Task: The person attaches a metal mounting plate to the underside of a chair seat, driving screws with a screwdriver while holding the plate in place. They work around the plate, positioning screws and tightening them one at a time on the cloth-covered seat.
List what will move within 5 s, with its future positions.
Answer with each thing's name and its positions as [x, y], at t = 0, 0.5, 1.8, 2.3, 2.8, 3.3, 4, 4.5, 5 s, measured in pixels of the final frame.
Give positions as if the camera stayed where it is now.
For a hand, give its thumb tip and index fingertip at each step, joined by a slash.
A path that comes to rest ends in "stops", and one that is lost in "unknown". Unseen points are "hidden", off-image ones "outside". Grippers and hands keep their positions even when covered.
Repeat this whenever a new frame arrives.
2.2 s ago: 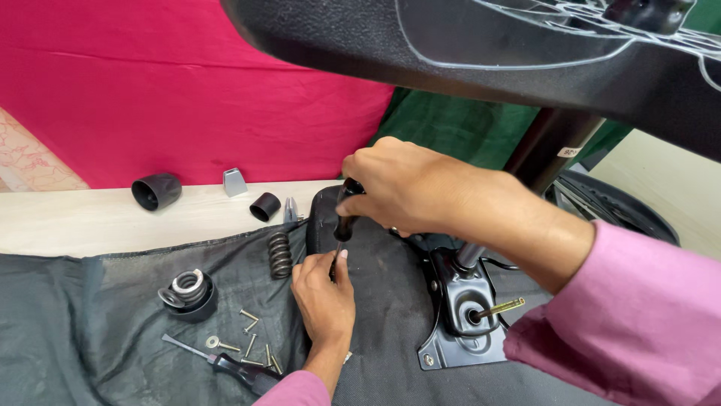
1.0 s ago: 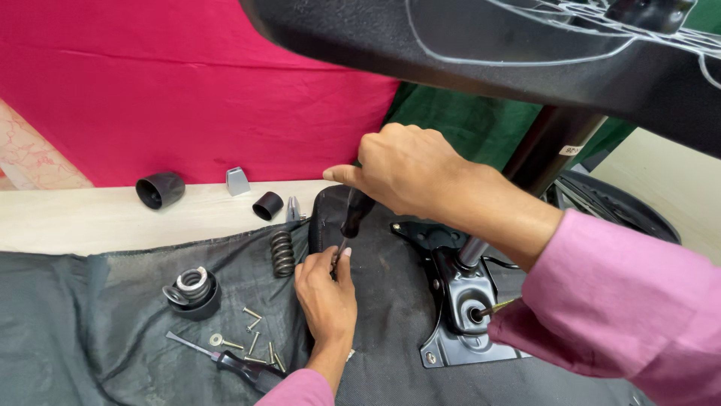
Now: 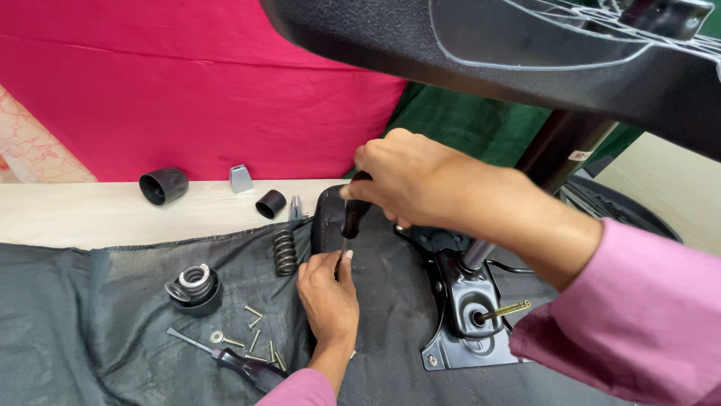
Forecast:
left hand: [348, 255]/[341, 254] [348, 256]/[343, 254] [349, 254]/[344, 252] [347, 254]/[341, 251] [347, 255]/[339, 257] [349, 258]/[340, 257] [356, 265]/[336, 254] [352, 255]/[343, 254] [363, 260]/[333, 244]
right hand: [339, 194]/[380, 202] [346, 180]/[405, 209] [336, 204]/[383, 193] [346, 214]/[358, 199] [356, 188]/[406, 181] [349, 184]/[406, 194] [349, 178]/[401, 194] [326, 207]/[356, 184] [343, 220]/[345, 192]

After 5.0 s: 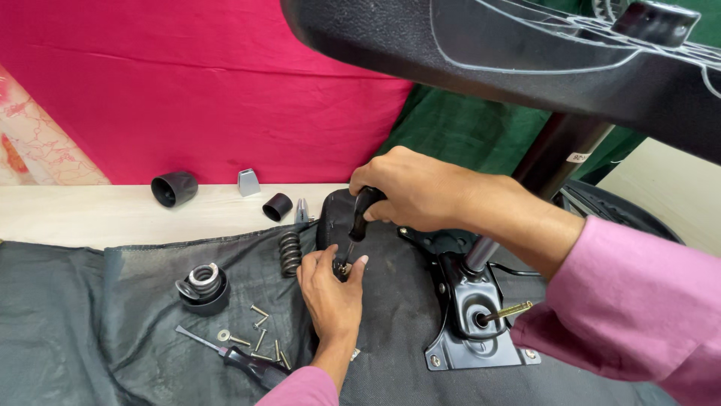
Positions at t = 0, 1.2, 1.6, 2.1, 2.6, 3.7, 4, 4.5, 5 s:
left hand: [364, 262]/[335, 247] [352, 254]/[344, 254] [351, 255]/[344, 255] [351, 256]/[346, 253] [351, 257]/[346, 257] stops
right hand: [346, 221]/[348, 194] [347, 209]/[354, 188] [351, 205]/[363, 192] [359, 182]/[401, 204] [344, 193]/[388, 198] [340, 189]/[386, 189] [345, 181]/[402, 201] [341, 202]/[381, 205] [346, 207]/[390, 215]

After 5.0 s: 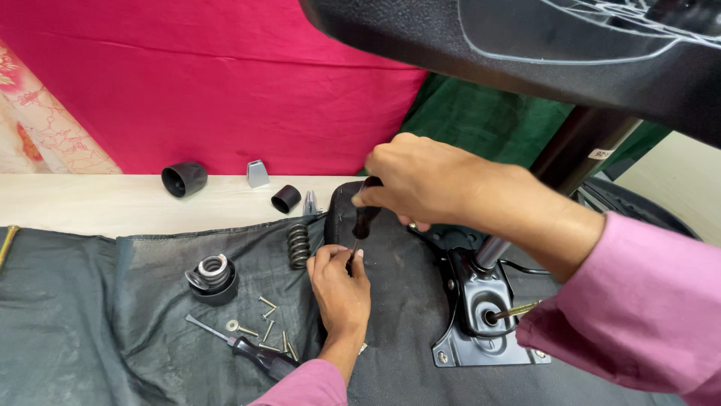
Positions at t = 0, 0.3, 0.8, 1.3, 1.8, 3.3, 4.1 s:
right hand: [359, 201]/[403, 209] [338, 223]/[352, 190] [349, 194]/[402, 194] [352, 173]/[411, 199] [349, 191]/[404, 198] [342, 187]/[394, 196] [361, 193]/[419, 212]

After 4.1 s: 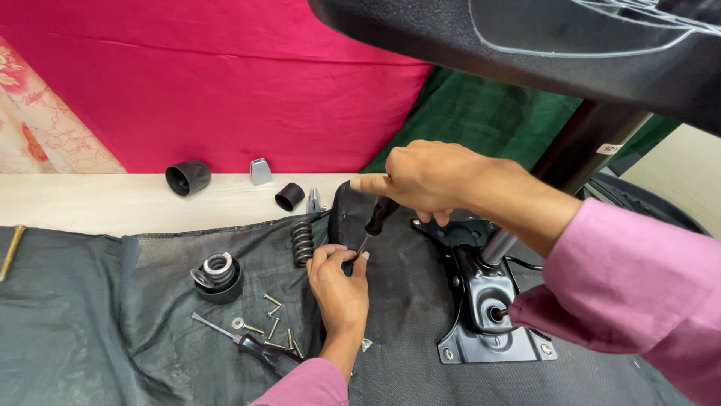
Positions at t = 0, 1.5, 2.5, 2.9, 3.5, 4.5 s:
black-handled Phillips screwdriver: [376, 221] [362, 219] [398, 245] [423, 320] [395, 326] [420, 357]
left hand: [364, 256]/[355, 254] [358, 255]/[353, 255] [364, 264]/[358, 256] [349, 287]/[316, 274] [272, 287]/[254, 295] [336, 284]/[331, 268]
right hand: [362, 190]/[421, 210] [352, 205]/[360, 183] [383, 251]/[403, 251] [413, 337]/[434, 322] [387, 361]/[396, 319] [410, 389]/[420, 337]

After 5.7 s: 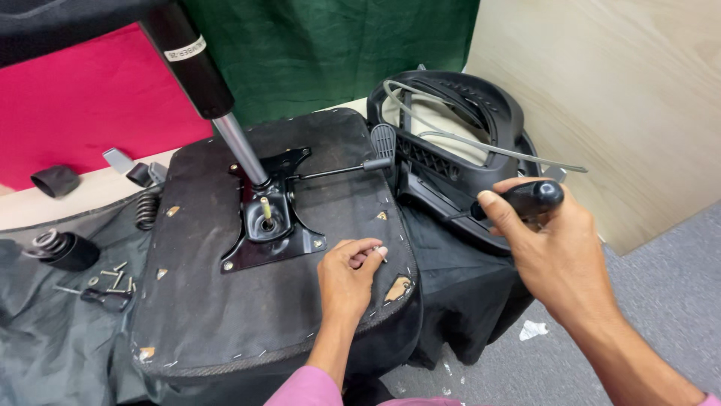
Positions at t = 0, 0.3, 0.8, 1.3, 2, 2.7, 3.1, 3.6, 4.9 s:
black-handled Phillips screwdriver: [513, 203] [519, 202] [496, 194] [471, 201] [460, 203] [450, 201] [451, 210] [445, 221] [457, 218]
small silver screw: [382, 256] [422, 266] [423, 263] [422, 268] [424, 269] hidden hidden hidden hidden
left hand: [383, 250]/[379, 242] [421, 264]/[419, 252] [428, 268]/[425, 253] [423, 275]/[424, 259] [425, 275]/[424, 261] [434, 267]/[425, 262] stops
right hand: [488, 201]/[500, 197] [510, 190]/[524, 184] [489, 192]/[525, 148] [463, 201]/[473, 139] [452, 213]/[457, 148] [446, 203]/[445, 118] [455, 201]/[471, 172] [437, 205]/[478, 181] [447, 227]/[456, 196]

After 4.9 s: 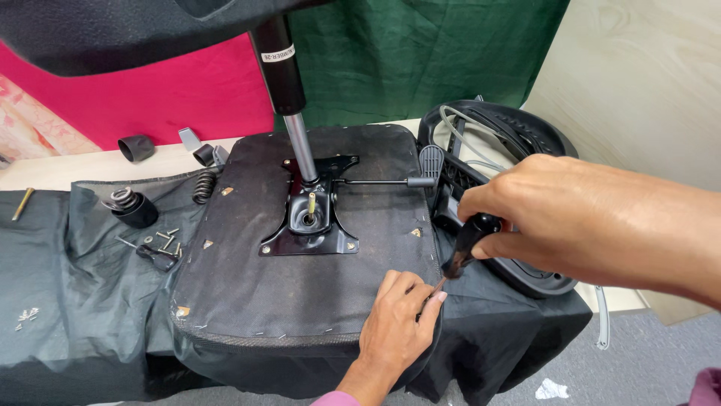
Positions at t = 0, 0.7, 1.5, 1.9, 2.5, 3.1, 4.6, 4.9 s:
right hand: [449, 260]/[465, 229] [454, 233]/[507, 228] [448, 246]/[472, 222] [452, 246]/[492, 228] [465, 236]/[503, 215] [449, 216]/[526, 232] [460, 234]/[528, 241] [445, 250]/[471, 225]

